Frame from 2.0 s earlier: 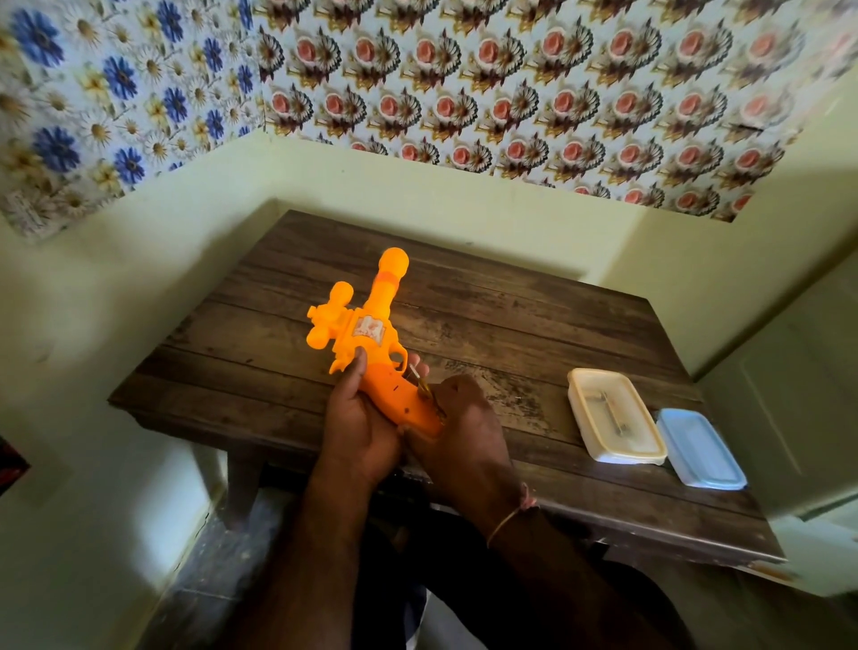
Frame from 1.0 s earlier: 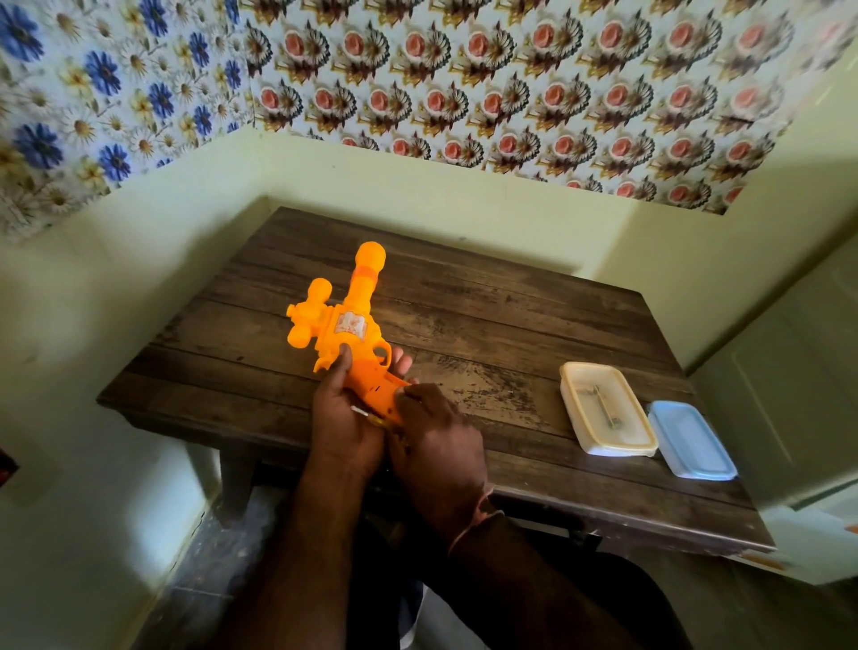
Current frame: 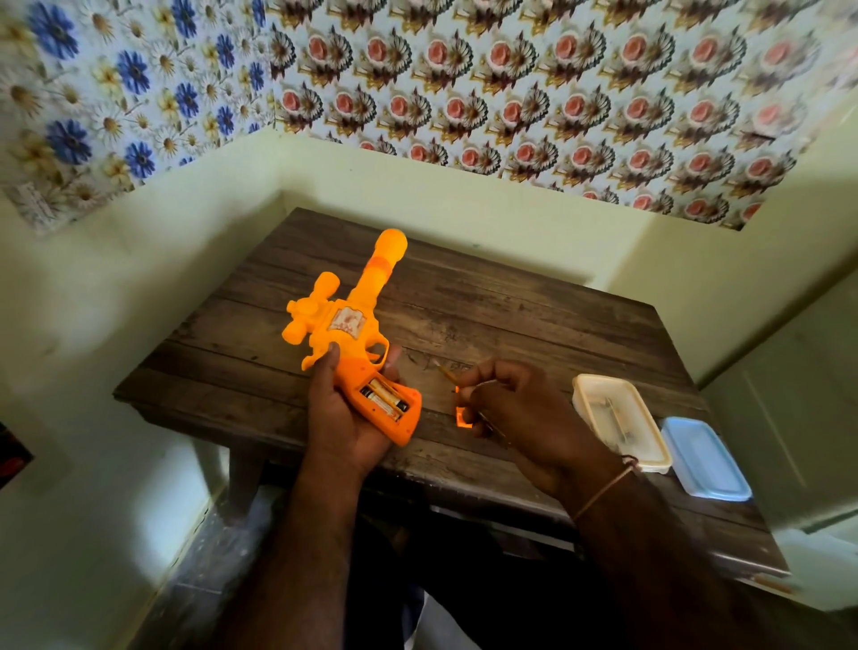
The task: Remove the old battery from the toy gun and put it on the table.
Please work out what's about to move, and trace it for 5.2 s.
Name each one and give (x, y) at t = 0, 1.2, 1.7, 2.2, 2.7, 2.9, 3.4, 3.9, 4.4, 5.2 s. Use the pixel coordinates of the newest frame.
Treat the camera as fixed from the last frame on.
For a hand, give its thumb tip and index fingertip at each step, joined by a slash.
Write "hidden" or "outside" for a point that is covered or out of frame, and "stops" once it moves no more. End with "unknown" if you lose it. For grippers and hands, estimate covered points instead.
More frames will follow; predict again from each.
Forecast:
orange toy gun: (346, 327) (369, 322) (379, 322) (380, 322) (392, 326) (393, 326) (387, 322) (393, 324) (394, 326) (387, 325)
yellow screwdriver: (456, 382) (454, 392) (440, 406) (439, 398) (435, 342) (411, 336) (439, 360) (437, 361) (421, 314) (447, 362)
AA battery: (389, 395) (381, 409) (386, 413) (386, 413) (389, 417) (393, 422) (386, 412) (389, 415) (392, 421) (389, 407)
AA battery: (382, 403) (373, 415) (376, 416) (378, 417) (379, 420) (382, 425) (378, 415) (381, 419) (383, 424) (379, 413)
left hand: (342, 346)/(377, 339) (345, 333)/(400, 347) (359, 340)/(411, 353) (352, 338)/(406, 346) (369, 342)/(410, 352) (379, 345)/(416, 363) (360, 331)/(399, 339) (367, 332)/(401, 344) (379, 343)/(418, 362) (364, 334)/(408, 346)
right hand: (465, 396)/(454, 387) (431, 386)/(414, 375) (413, 401)/(398, 382) (414, 395)/(397, 382) (409, 351)/(404, 368) (395, 342)/(400, 369) (409, 354)/(402, 370) (406, 356)/(403, 373) (397, 321)/(402, 360) (408, 361)/(401, 339)

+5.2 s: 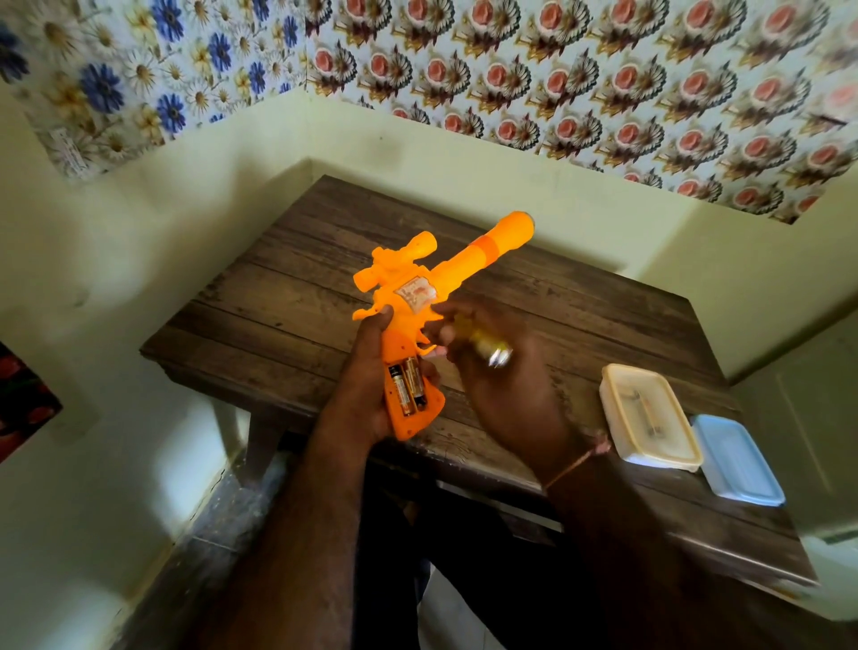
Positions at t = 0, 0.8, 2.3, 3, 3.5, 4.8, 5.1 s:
orange toy gun: (416, 299) (408, 298) (424, 298) (424, 299) (432, 304) (412, 299) (413, 296)
yellow screwdriver: (480, 340) (539, 428) (473, 358) (468, 362) (462, 307) (579, 435) (563, 437)
AA battery: (416, 382) hidden (606, 420) stops
AA battery: (402, 389) (402, 387) (410, 395) (409, 395) (412, 400) hidden (554, 409)
left hand: (393, 307)/(435, 322) (385, 307)/(434, 320) (398, 312)/(447, 329) (396, 311)/(443, 329) (408, 318)/(447, 319) (388, 308)/(429, 313) (388, 306)/(429, 311)
right hand: (440, 337)/(434, 313) (531, 438)/(530, 397) (432, 353)/(424, 380) (429, 359)/(421, 369) (430, 318)/(427, 343) (565, 429)/(570, 409) (552, 426)/(557, 411)

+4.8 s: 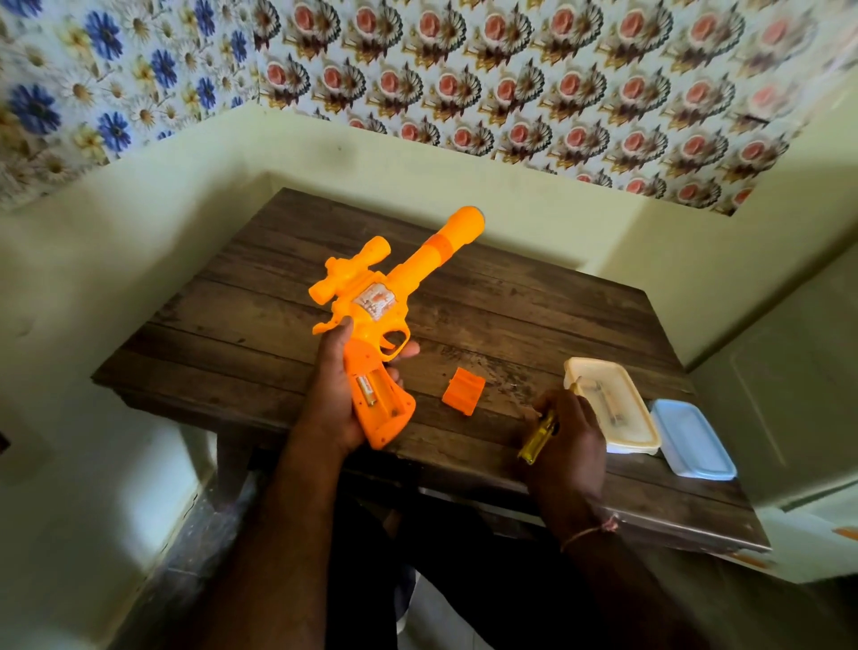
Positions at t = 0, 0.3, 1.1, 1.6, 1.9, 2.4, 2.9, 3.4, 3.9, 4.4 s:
orange toy gun: (374, 307) (374, 304) (383, 305) (383, 304) (387, 305) (394, 308) (395, 309) (375, 306) (369, 305) (364, 302)
yellow screwdriver: (544, 429) (530, 432) (447, 415) (434, 379) (438, 386) (427, 338) (427, 316) (446, 341) (415, 384) (441, 374)
AA battery: hidden (519, 406) (555, 410) stops
AA battery: (366, 390) (366, 389) (373, 400) (375, 401) (379, 403) (380, 404) (381, 407) (381, 396) (379, 377) (409, 350)
left hand: (350, 318)/(393, 320) (349, 315)/(392, 318) (357, 321)/(415, 339) (358, 321)/(410, 334) (357, 320)/(411, 333) (370, 323)/(410, 325) (372, 323)/(409, 325) (397, 351)/(399, 327) (400, 352)/(403, 339) (382, 319)/(400, 321)
right hand: (531, 424)/(533, 405) (519, 422)/(522, 407) (406, 389)/(412, 375) (393, 376)/(391, 374) (397, 371)/(401, 373) (386, 332)/(393, 370) (395, 311)/(393, 345) (402, 332)/(400, 357) (378, 387)/(393, 356) (404, 362)/(421, 347)

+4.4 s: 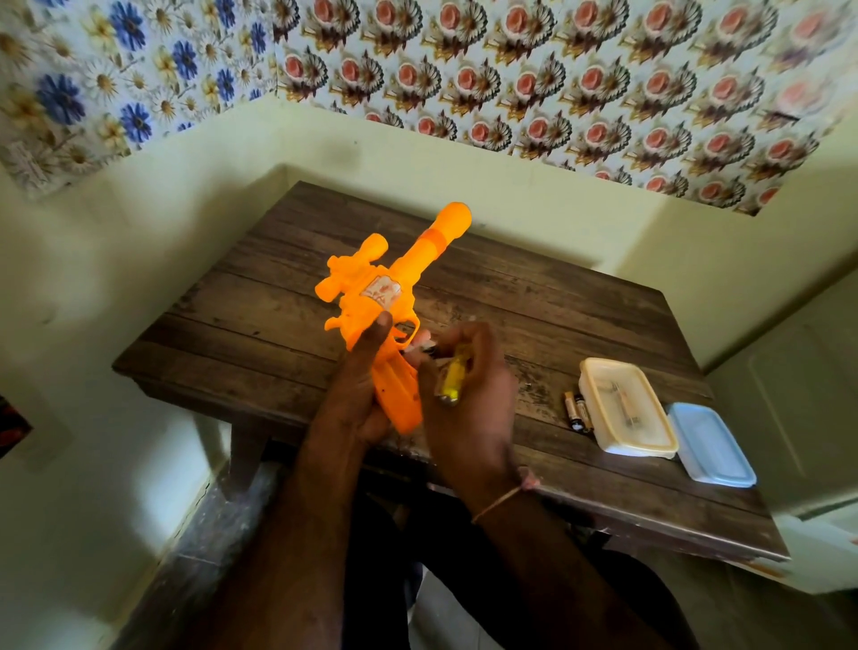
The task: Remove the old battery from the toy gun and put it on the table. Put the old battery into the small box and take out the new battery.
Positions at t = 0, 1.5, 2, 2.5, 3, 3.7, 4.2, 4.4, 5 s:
orange toy gun: (381, 298) (309, 287) (317, 287) (321, 287) (306, 295) (312, 300) (316, 306) (312, 316) (289, 333)
yellow screwdriver: (457, 371) (419, 362) (416, 361) (421, 374) stops
AA battery: (426, 347) (541, 424) stops
left hand: (399, 315)/(415, 318) (291, 304)/(337, 293) (298, 303)/(337, 302) (315, 302)/(329, 296) (322, 320)/(327, 294) (331, 324)/(326, 304) (341, 322)/(337, 312) (331, 319)/(314, 318) (303, 325)/(290, 331)
right hand: (420, 359)/(439, 344) (409, 368)/(433, 371) (408, 363)/(437, 368) (474, 383)/(492, 372) (453, 389)/(477, 371) (455, 380)/(471, 364) (449, 396)/(455, 381) (460, 406)/(465, 388) (499, 395)/(501, 386)

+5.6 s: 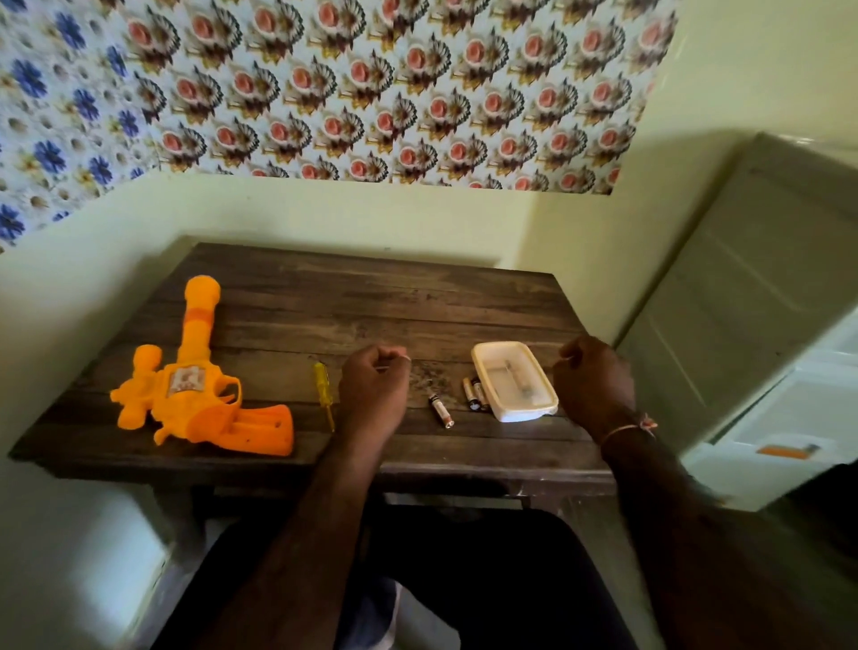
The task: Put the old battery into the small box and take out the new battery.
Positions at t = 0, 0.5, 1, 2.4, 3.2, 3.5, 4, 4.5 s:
small white box: hidden hidden (577, 390) (323, 380) (346, 375) (360, 374) (373, 379) (379, 381)
blue plastic lid: (573, 390) (573, 390) (579, 379) (319, 366) (438, 314) (597, 375) (573, 405) (585, 408)
left hand: (401, 353)/(411, 350) (407, 351)/(416, 354) (404, 357)/(413, 349) (312, 365)/(358, 368) (318, 353)/(350, 351) (333, 357)/(364, 349) (344, 359)/(381, 355) (350, 361)/(385, 356)
right hand: (566, 363)/(559, 354) (544, 371)/(554, 367) (558, 394)/(579, 379) (319, 378)/(333, 368) (490, 291)/(470, 305) (613, 380)/(625, 375) (588, 399)/(606, 402) (492, 388)/(516, 374)

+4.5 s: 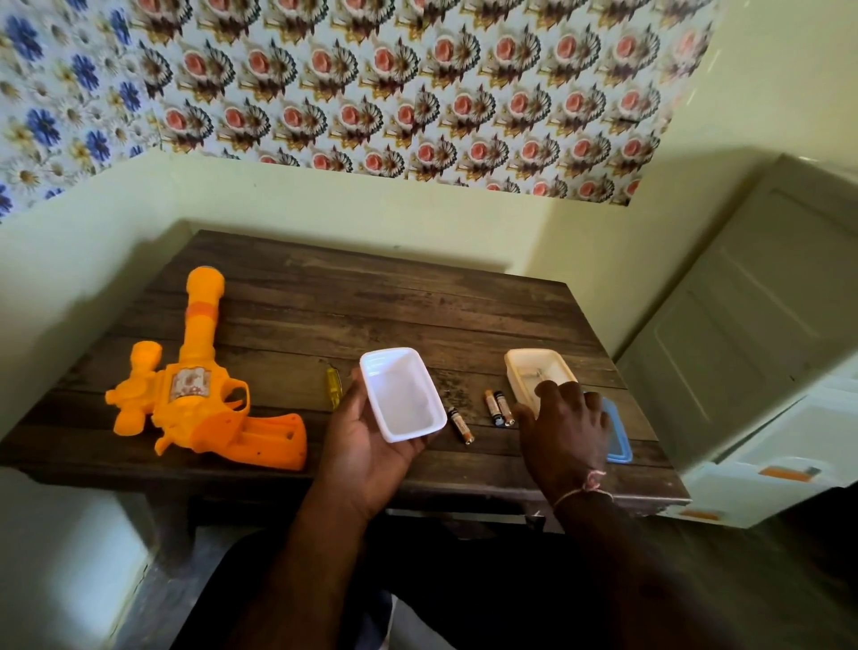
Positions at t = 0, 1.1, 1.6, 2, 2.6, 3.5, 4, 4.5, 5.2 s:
AA battery: (504, 407) hidden hidden hidden hidden (406, 408) (407, 407) (405, 411) (414, 409)
AA battery: (493, 407) hidden hidden hidden hidden (391, 412) (389, 412) (385, 416) (395, 416)
AA battery: (461, 426) hidden hidden hidden hidden (376, 415) (374, 415) (372, 419) (381, 419)
small white box: (402, 394) (398, 391) (400, 389) (398, 389) (394, 390) (384, 395) (390, 394) (389, 398) (398, 398)
blue plastic lid: (614, 432) (614, 432) (614, 432) (614, 432) (614, 432) (614, 432) (614, 432) (618, 421) (596, 330)
right hand: (515, 404)/(539, 390) (458, 415)/(468, 391) (455, 414)/(466, 384) (457, 411)/(466, 386) (450, 409)/(460, 398) (399, 343)/(399, 351) (640, 414)/(653, 418) (639, 428)/(652, 431) (614, 327)/(616, 309)

